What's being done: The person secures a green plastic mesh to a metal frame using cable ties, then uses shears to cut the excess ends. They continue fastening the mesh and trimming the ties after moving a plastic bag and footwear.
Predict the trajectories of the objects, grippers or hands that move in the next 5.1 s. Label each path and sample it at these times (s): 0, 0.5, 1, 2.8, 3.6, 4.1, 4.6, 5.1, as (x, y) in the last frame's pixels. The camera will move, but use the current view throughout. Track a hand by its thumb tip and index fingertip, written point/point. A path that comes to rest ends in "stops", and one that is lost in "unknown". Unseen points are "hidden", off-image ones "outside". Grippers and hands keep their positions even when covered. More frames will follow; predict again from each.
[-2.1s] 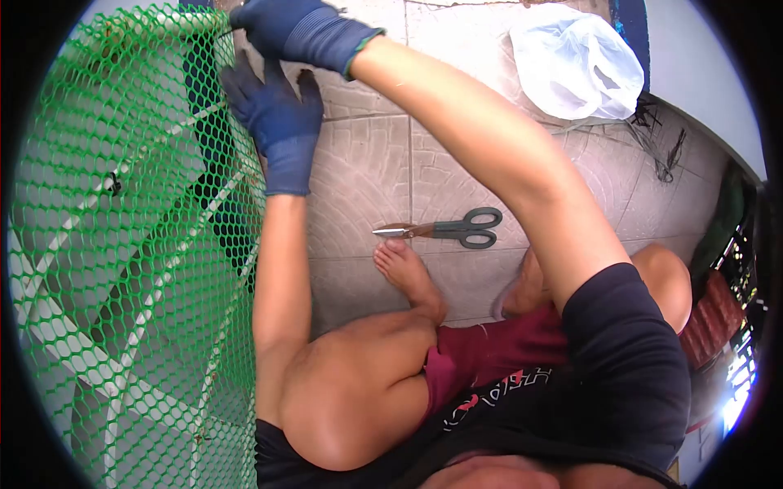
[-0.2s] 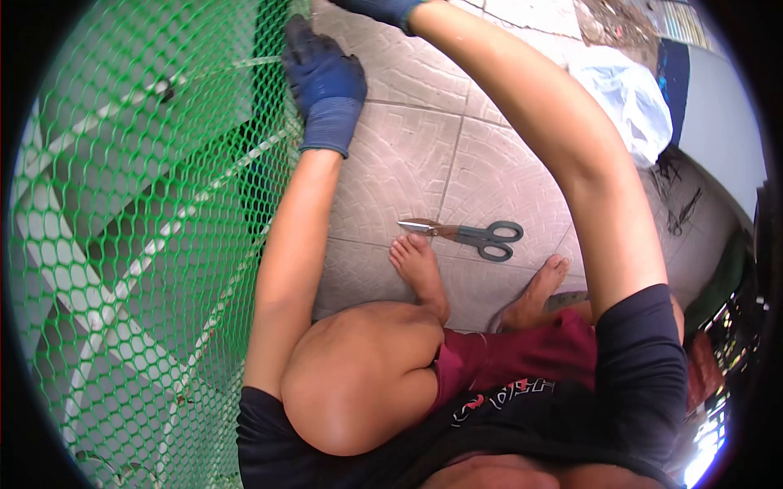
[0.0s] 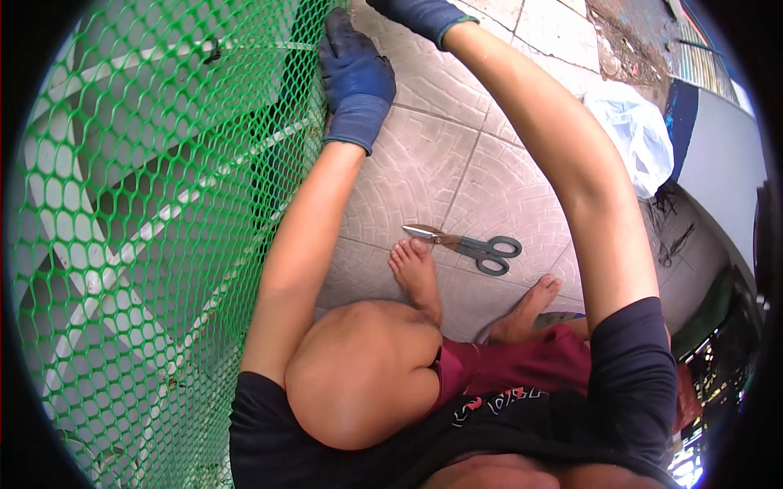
white metal frame covered with green plastic mesh: (147, 226) (147, 226) (147, 226) (147, 226) (147, 226) (147, 226) (147, 226) (207, 321)
left hand: (383, 53)/(355, 29) (377, 45)/(353, 26) (395, 53)/(371, 30) (410, 88)/(369, 53) (409, 90)/(369, 52) (412, 97)/(381, 56) (389, 206)/(393, 197) (413, 242)/(403, 237)

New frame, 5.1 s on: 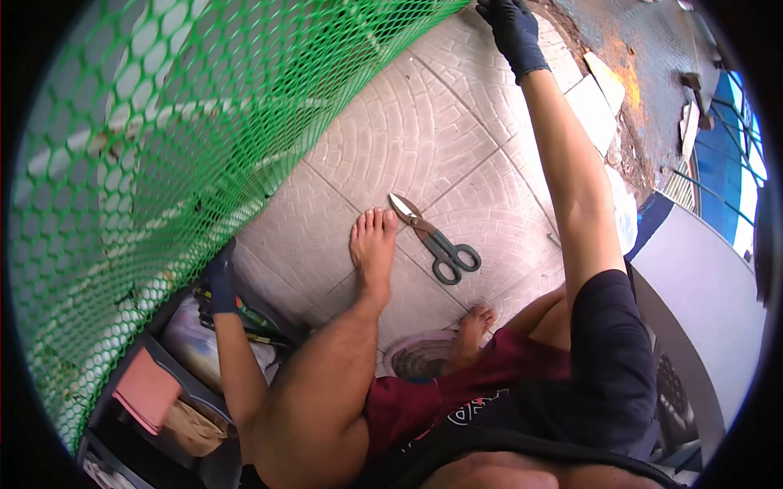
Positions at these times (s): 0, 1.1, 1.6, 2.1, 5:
white metal frame covered with green plastic mesh: (171, 141) (191, 158) (197, 156) (203, 158) (221, 124)
left hand: (391, 213)/(378, 208) (390, 214)/(377, 207) (389, 212)/(375, 207) (389, 211)/(374, 208) (387, 209)/(374, 193)
right hand: outside outside (488, 2)/outside (489, 9)/outside (543, 82)/(539, 87)

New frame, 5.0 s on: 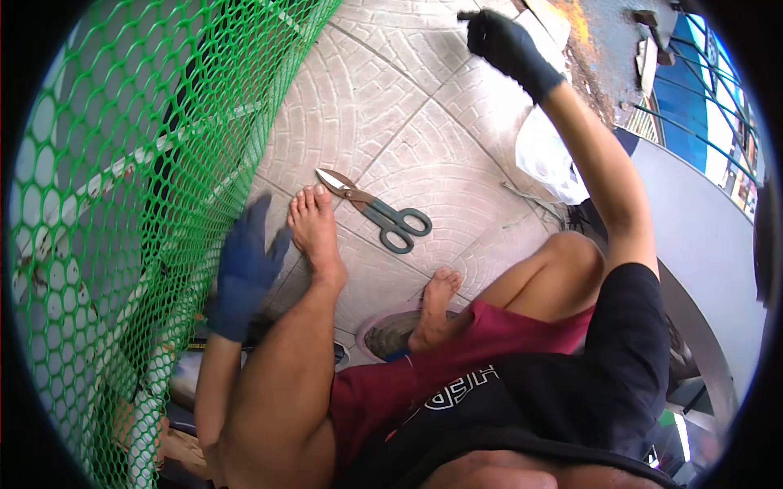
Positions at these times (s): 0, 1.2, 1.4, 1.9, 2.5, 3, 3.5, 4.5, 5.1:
black cable tie: hidden (384, 157) (374, 152) (376, 146) (385, 145) (391, 154) (396, 142) (388, 67) outside
left hand: (316, 189)/(300, 174) (356, 114)/(370, 115) (350, 110)/(383, 127) (357, 108)/(373, 118) (357, 100)/(378, 122) (382, 102)/(395, 108) (373, 89)/(386, 101) (373, 31)/(372, 27) outside
right hand: (474, 21)/(469, 27) (412, 173)/(393, 161) (409, 177)/(387, 164) (405, 169)/(391, 160) (415, 171)/(403, 163) (427, 182)/(414, 167) (436, 165)/(421, 149) (428, 83)/(424, 71) (440, 53)/(438, 50)

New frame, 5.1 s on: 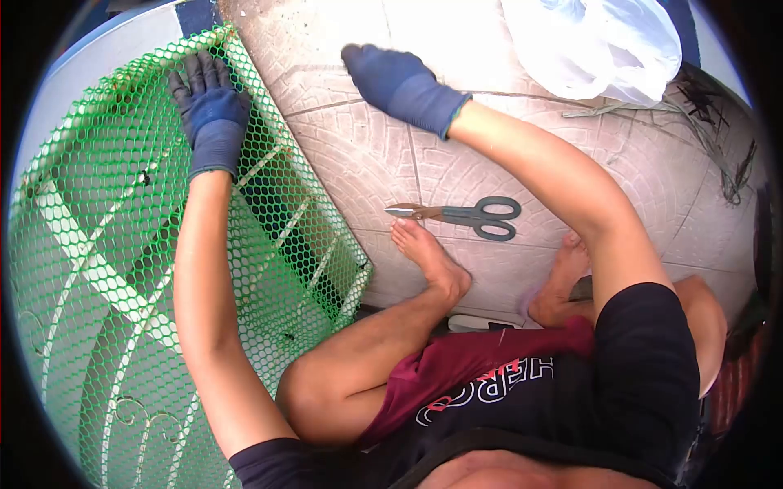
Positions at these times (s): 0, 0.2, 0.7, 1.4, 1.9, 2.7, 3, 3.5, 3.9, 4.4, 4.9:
black cable tie: (282, 41) (275, 10) (264, 13) (263, 23) (256, 15) (230, 26) (230, 27) (224, 27) hidden hidden hidden
left hand: (238, 87)/(216, 53) (241, 86)/(215, 56) (243, 83)/(221, 52) (246, 80)/(226, 50) (248, 81)/(232, 51) (294, 68)/(256, 50) (322, 70)/(285, 58) (315, 71)/(280, 60) (314, 73)/(278, 62) stops
right hand: (352, 66)/(354, 60) (325, 12)/(325, 11) (311, 8)/outside (304, 12)/(294, 11) (310, 3)/(300, 2) (254, 5)/(249, 4) (252, 5)/outside (242, 9)/(237, 5) (227, 34)/(217, 34) (214, 41)/(215, 33) (222, 47)/(215, 44)

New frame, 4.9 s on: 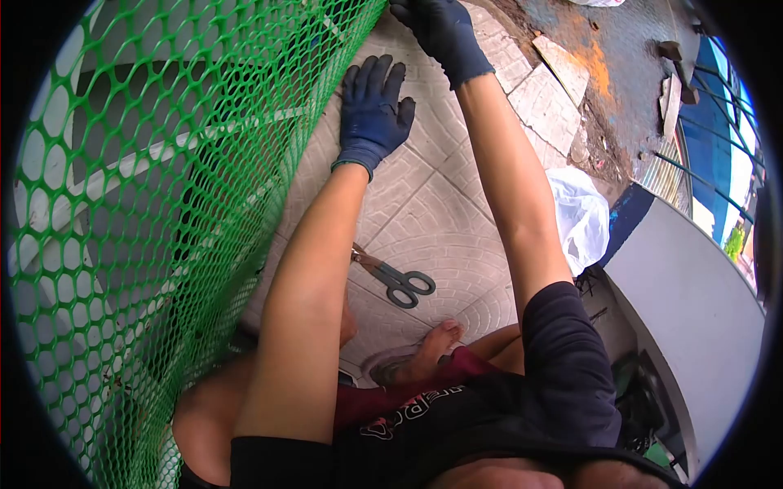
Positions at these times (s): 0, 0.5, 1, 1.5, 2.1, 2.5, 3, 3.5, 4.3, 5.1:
left hand: (410, 95)/(404, 62) (409, 95)/(402, 62) (403, 89)/(383, 57) (405, 97)/(393, 70) (407, 97)/(394, 67) (407, 97)/(394, 67) (404, 95)/(389, 66) (403, 96)/(393, 66) (410, 97)/(403, 71) (412, 98)/(403, 72)
right hand: outside outside outside outside outside outside outside outside (515, 42)/(515, 37) (514, 47)/(511, 41)

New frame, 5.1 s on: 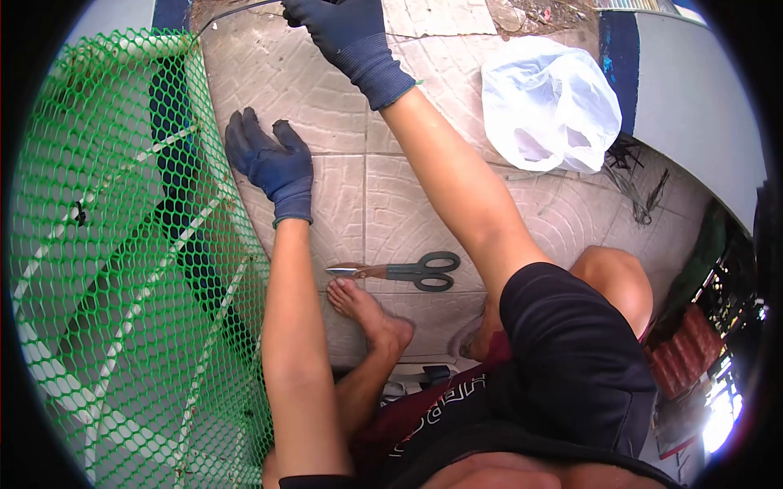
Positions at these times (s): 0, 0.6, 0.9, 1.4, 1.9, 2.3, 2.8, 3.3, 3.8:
left hand: (279, 117)/(251, 106) (275, 119)/(243, 107) (274, 120)/(243, 109) (271, 120)/(240, 110) (271, 120)/(238, 110) (270, 121)/(234, 115) stops
right hand: outside outside outside (222, 23)/(226, 17) (187, 51)/(189, 46) (178, 47)/(180, 40) (192, 29)/(182, 38) (188, 29)/(184, 30) (185, 24)/(189, 33)

